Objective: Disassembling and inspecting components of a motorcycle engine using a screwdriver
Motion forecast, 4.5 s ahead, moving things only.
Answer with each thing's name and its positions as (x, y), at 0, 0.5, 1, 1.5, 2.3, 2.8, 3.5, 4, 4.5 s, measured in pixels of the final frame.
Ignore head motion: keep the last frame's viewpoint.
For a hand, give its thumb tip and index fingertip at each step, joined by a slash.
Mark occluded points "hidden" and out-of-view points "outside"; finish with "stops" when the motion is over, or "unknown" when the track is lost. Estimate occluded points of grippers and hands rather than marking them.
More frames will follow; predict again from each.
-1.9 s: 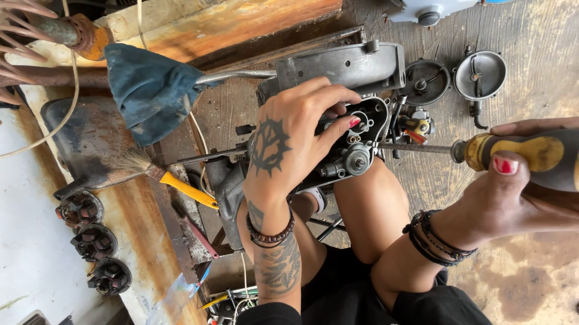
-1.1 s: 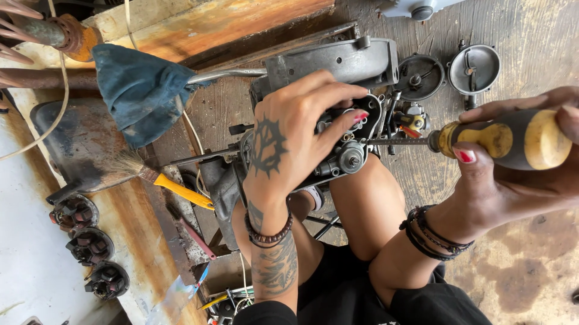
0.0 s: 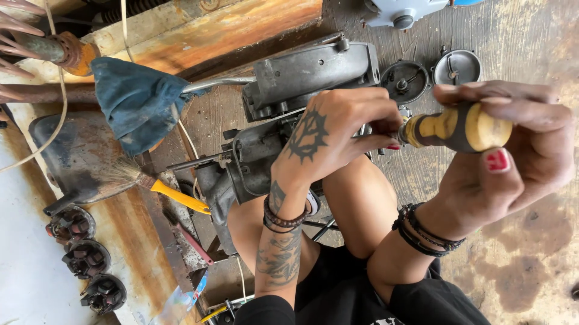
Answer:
yellow and black screwdriver: (443, 129) (443, 132) (432, 136) (436, 126) (446, 134) (433, 127) (471, 141) (392, 134) (400, 130)
left hand: (404, 142)/(391, 131) (399, 139)/(397, 135) (394, 139)/(381, 135) (393, 138)/(381, 133) (408, 145)/(386, 133) (391, 137)/(371, 129) (341, 178)/(322, 146) (335, 167)/(332, 146) (341, 169)/(333, 145)
right hand: (494, 144)/(510, 100) (527, 178)/(498, 118) (486, 159)/(488, 130) (474, 152)/(504, 110) (492, 138)/(516, 109) (489, 152)/(503, 110) (426, 140)/(454, 121) (357, 145)/(359, 132) (359, 140)/(365, 129)

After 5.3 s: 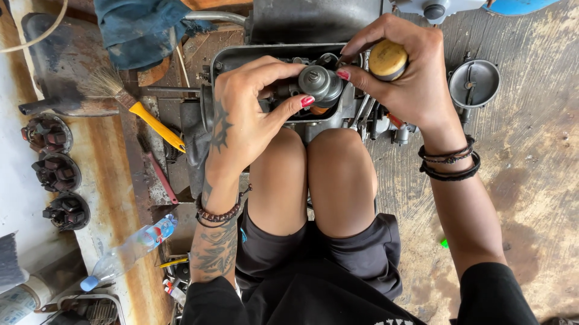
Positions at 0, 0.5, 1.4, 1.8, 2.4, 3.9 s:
yellow and black screwdriver: (385, 60) (376, 62) (400, 74) (389, 91) (364, 96) (388, 131)
metal carburetor cover with orange float: (318, 84) (311, 86) (305, 90) (304, 93) (303, 97) (289, 115)
left hand: (314, 95)/(308, 71) (303, 99)/(298, 76) (300, 106)/(299, 79) (294, 108)/(297, 79) (291, 113)/(301, 81) (297, 131)/(295, 91)
right hand: (337, 65)/(350, 54) (328, 64)/(342, 54) (356, 68)/(363, 59) (354, 88)/(357, 78) (320, 111)/(329, 77) (340, 136)/(356, 114)

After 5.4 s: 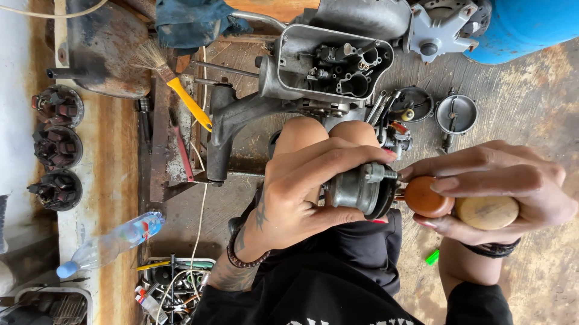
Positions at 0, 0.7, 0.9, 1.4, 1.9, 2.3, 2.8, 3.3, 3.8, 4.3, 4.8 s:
yellow and black screwdriver: (484, 209) (523, 185) (526, 188) (539, 188) (536, 206) (527, 177) (515, 161) (525, 216) (522, 212) (526, 190) (525, 176)
metal carburetor cover with orange float: (380, 192) (407, 196) (406, 198) (407, 199) (398, 204) (398, 209) (404, 204) (390, 209) (386, 205) (388, 184) (386, 184)
left hand: (382, 216)/(386, 155) (402, 226)/(389, 164) (401, 230)/(391, 164) (401, 229)/(393, 162) (401, 232)/(390, 173) (404, 245)/(398, 176) (404, 236)/(396, 174) (398, 236)/(385, 180) (416, 242)/(381, 178) (390, 216)/(380, 146) (400, 207)/(408, 152)
right hand: (424, 223)/(449, 185) (480, 190)/(495, 149) (486, 196)/(490, 160) (506, 181)/(460, 169) (508, 205)/(516, 196) (494, 239)/(508, 217) (475, 224)/(482, 186) (469, 231)/(462, 207) (460, 229)/(456, 192) (460, 193)/(447, 154) (454, 197)/(466, 170)

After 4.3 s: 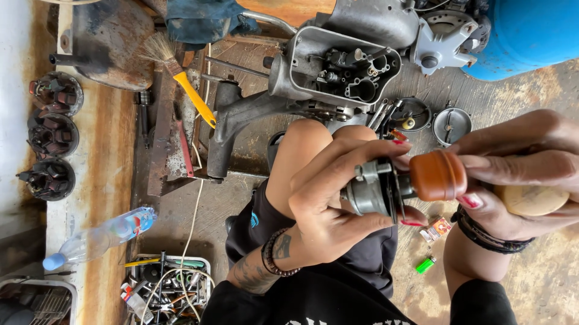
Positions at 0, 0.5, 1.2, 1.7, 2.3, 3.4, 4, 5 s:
yellow and black screwdriver: (529, 197) (528, 183) (498, 175) (423, 114) (426, 115) (435, 95) (415, 93) (410, 92)
metal carburetor cover with orange float: (398, 185) (397, 185) (398, 177) (378, 98) (379, 97) (378, 101) (375, 92) (374, 90)
left hand: (404, 214)/(394, 147) (409, 207)/(421, 154) (424, 217)/(407, 153) (373, 117)/(385, 70) (378, 115)/(376, 88) (372, 119)/(371, 96) (361, 88)/(377, 73) (358, 101)/(370, 73)
right hand: (465, 198)/(454, 160) (458, 202)/(471, 176) (425, 198)/(454, 149) (382, 112)/(396, 80) (390, 113)/(396, 85) (397, 99)/(404, 92) (387, 84)/(396, 84) (388, 81)/(391, 79)

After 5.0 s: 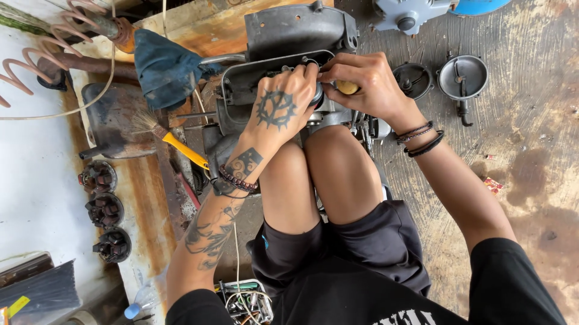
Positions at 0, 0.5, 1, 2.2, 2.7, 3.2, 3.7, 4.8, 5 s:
yellow and black screwdriver: (346, 86) (345, 88) (346, 90) (345, 93) (352, 96) (353, 96) (344, 81) (346, 77) (337, 80)
left hand: (313, 107)/(308, 81) (297, 89)/(311, 79) (314, 100)/(307, 78) (313, 107)/(309, 80) (314, 112)/(302, 88) (312, 109)/(304, 93) (312, 110)/(304, 90) (312, 108)/(308, 91) (316, 106)/(308, 89)
right hand: (321, 84)/(323, 82) (321, 83)/(324, 83) (324, 85)/(322, 84) (322, 88)/(324, 88) (338, 90)/(321, 90) (337, 94)/(324, 91) (325, 88)/(325, 87) stops

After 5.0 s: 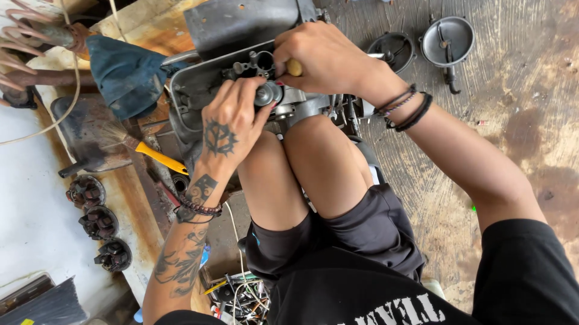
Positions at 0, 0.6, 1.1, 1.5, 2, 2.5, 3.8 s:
yellow and black screwdriver: (295, 68) (281, 69) (310, 20) (298, 34) (294, 43) (294, 47) (298, 35)
right hand: (283, 79)/(285, 77) (284, 76)/(277, 70) outside/(314, 1) (288, 30)/(293, 32) (290, 33)/(286, 36) (297, 43)/(299, 39) (327, 64)/(340, 56)

